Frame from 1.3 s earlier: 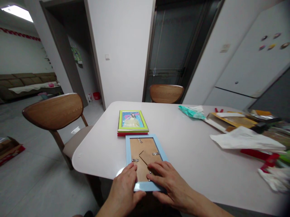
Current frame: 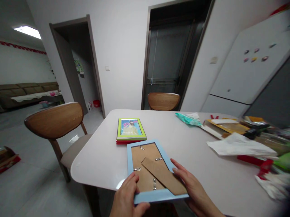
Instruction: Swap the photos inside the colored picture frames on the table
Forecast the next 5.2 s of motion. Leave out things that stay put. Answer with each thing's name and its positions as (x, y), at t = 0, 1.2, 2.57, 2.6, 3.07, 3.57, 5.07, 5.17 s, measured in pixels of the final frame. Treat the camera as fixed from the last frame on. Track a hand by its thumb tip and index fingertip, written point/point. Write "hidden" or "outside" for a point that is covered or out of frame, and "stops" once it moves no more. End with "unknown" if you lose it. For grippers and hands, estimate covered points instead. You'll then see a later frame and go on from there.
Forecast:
light blue picture frame: (153, 169) (168, 165) (178, 155) stops
lime green picture frame: (130, 129) (130, 129) (133, 128) (133, 128) (130, 158) (130, 173) (132, 171) (132, 171)
brown backing board with stand: hidden hidden hidden hidden (131, 157) (130, 172) stops
left hand: (143, 206)/(143, 188) (158, 185)/(153, 167) (126, 146)/(124, 138) (127, 146)/(125, 138) (122, 150)/(124, 142) (115, 169)/(117, 159) (114, 177)/(113, 161) (114, 177)/(113, 161)
right hand: (173, 168)/(169, 159) (183, 162)/(180, 150) (145, 130)/(147, 126) (146, 130)/(148, 126) (136, 185)/(127, 170) unknown

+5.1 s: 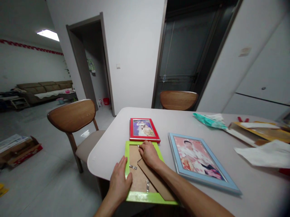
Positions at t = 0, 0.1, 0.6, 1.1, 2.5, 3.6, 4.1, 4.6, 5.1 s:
lime green picture frame: (147, 171) (147, 170) (147, 172) (146, 171) (149, 171) (155, 172) stops
brown backing board with stand: (146, 170) (146, 170) (146, 172) (144, 170) (114, 163) (106, 161) stops
photo of woman in yellow dress: hidden hidden hidden hidden (149, 169) (150, 164) (124, 166) (129, 168) (127, 156)
left hand: (128, 174)/(127, 158) (128, 174)/(127, 158) (128, 173)/(126, 158) (128, 173)/(126, 158) (110, 160)/(111, 157) (163, 194)/(164, 168) (112, 177)/(107, 163) (118, 192)/(118, 172) (118, 177)/(122, 162)
right hand: (140, 147)/(139, 150) (139, 148)/(138, 150) (132, 164)/(133, 164) (148, 181)/(141, 178) (162, 165)/(159, 155) (164, 158)/(162, 143) (169, 163)/(166, 151) (154, 163)/(151, 153) (137, 156)/(134, 154)

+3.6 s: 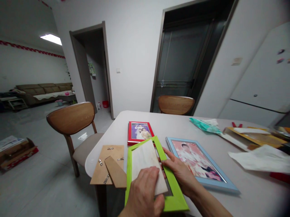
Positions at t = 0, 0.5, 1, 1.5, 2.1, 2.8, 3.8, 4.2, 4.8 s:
brown backing board with stand: (110, 165) (110, 165) (110, 165) (110, 165) (110, 165) (110, 165) (110, 163) (141, 171) (147, 171)
photo of woman in yellow dress: (147, 167) (122, 169) (127, 171) (125, 159) (157, 173) (151, 171) (150, 172) (150, 172) hidden
left hand: (159, 196)/(160, 170) (110, 180)/(105, 165) (116, 195)/(116, 174) (116, 179)/(120, 164) (136, 179)/(133, 165) (141, 191)/(142, 176) (99, 180)/(102, 168) (131, 194)/(134, 176) (146, 208)/(145, 186)
right hand: (161, 161)/(159, 147) (165, 166)/(163, 155) (151, 166)/(149, 156) (135, 158)/(132, 157) (164, 159)/(159, 152) (158, 157)/(154, 156) (111, 179)/(111, 162) (151, 186)/(143, 175) (155, 185)/(150, 178)

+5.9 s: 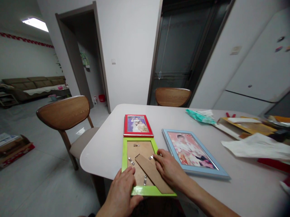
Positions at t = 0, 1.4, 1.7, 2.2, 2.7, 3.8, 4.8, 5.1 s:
lime green picture frame: (144, 164) (144, 165) (144, 165) (146, 162) hidden (191, 150) stops
red picture frame: (138, 125) (138, 125) (138, 125) (138, 125) (138, 125) (139, 124) (143, 168) (143, 165)
left hand: (138, 200)/(137, 185) (137, 200)/(138, 185) (138, 200)/(139, 181) (137, 196)/(136, 174) unknown
right hand: (157, 160)/(153, 159) (136, 146)/(136, 148) (137, 141)/(138, 143) (159, 137)/(154, 137) unknown

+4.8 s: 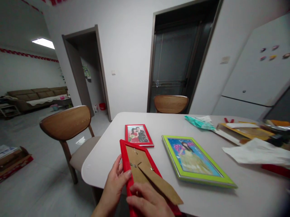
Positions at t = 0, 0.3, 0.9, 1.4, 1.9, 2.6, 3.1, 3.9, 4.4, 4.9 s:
brown backing board with stand: (146, 176) (146, 174) (142, 172) (140, 171) (139, 172) (137, 171) (141, 173) (112, 169) (108, 171) (96, 171)
purple wedding photo with cream paper backing: hidden hidden hidden hidden hidden hidden hidden (145, 174) (145, 173) (142, 166)
left hand: (130, 168)/(123, 152) (127, 173)/(122, 157) (127, 175)/(123, 160) (126, 175)/(124, 161) (126, 176)/(123, 161) (126, 175)/(124, 162) (127, 175)/(124, 161) (108, 160)/(109, 157) (101, 164)/(100, 156) (154, 191)/(153, 166)
right hand: (134, 210)/(127, 202) (123, 205)/(120, 204) (154, 166)/(150, 167) (138, 164)/(136, 165) (134, 156)/(135, 159) (149, 194)/(141, 190) (147, 180)/(143, 171) (144, 166)/(142, 157) (159, 165)/(155, 153) (153, 155)/(153, 142)

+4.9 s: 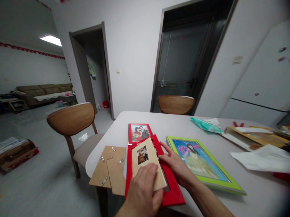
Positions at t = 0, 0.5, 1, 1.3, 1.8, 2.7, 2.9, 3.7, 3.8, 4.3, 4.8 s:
brown backing board with stand: (110, 167) (110, 167) (110, 167) (110, 167) (110, 167) (110, 167) (110, 167) (111, 167) (111, 167) (129, 168) (147, 172)
purple wedding photo with cream paper backing: (147, 165) (121, 167) (127, 171) (127, 170) (133, 164) (150, 170) (152, 171) (150, 172) (150, 172) (150, 172) hidden
left hand: (159, 191)/(158, 166) (109, 180)/(107, 164) (115, 192)/(116, 174) (119, 193)/(127, 171) (126, 168)/(125, 160) (141, 193)/(139, 173) (141, 194)/(139, 174) (99, 188)/(102, 168) (97, 186)/(101, 170) (124, 191)/(124, 175) (141, 195)/(143, 182)
right hand: (158, 154)/(159, 142) (162, 164)/(158, 157) (158, 164)/(156, 156) (139, 166)/(136, 153) (144, 158)/(141, 153) (159, 159)/(152, 153) (158, 158)/(152, 154) (131, 169)/(131, 160) (116, 179)/(119, 166) (143, 183)/(135, 169) (160, 186)/(152, 176)

